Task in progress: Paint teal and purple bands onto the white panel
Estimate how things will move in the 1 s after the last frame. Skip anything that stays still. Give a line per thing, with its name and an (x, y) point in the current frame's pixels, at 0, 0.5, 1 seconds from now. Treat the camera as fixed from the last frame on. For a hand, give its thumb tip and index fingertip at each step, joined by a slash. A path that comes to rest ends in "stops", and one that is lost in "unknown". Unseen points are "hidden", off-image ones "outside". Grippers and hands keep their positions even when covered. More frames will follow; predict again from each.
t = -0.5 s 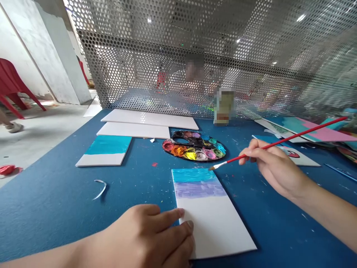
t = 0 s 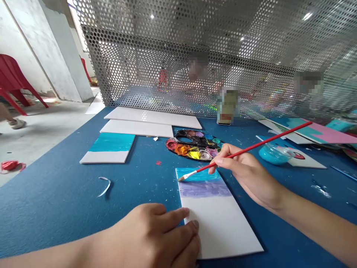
red-handled paintbrush: (245, 151) (251, 151) (274, 148)
left hand: (197, 256)/(202, 249) (201, 264)/(198, 247) (192, 246)/(198, 251)
right hand: (210, 158)/(222, 165) (215, 160)/(225, 167) (229, 158)/(239, 166)

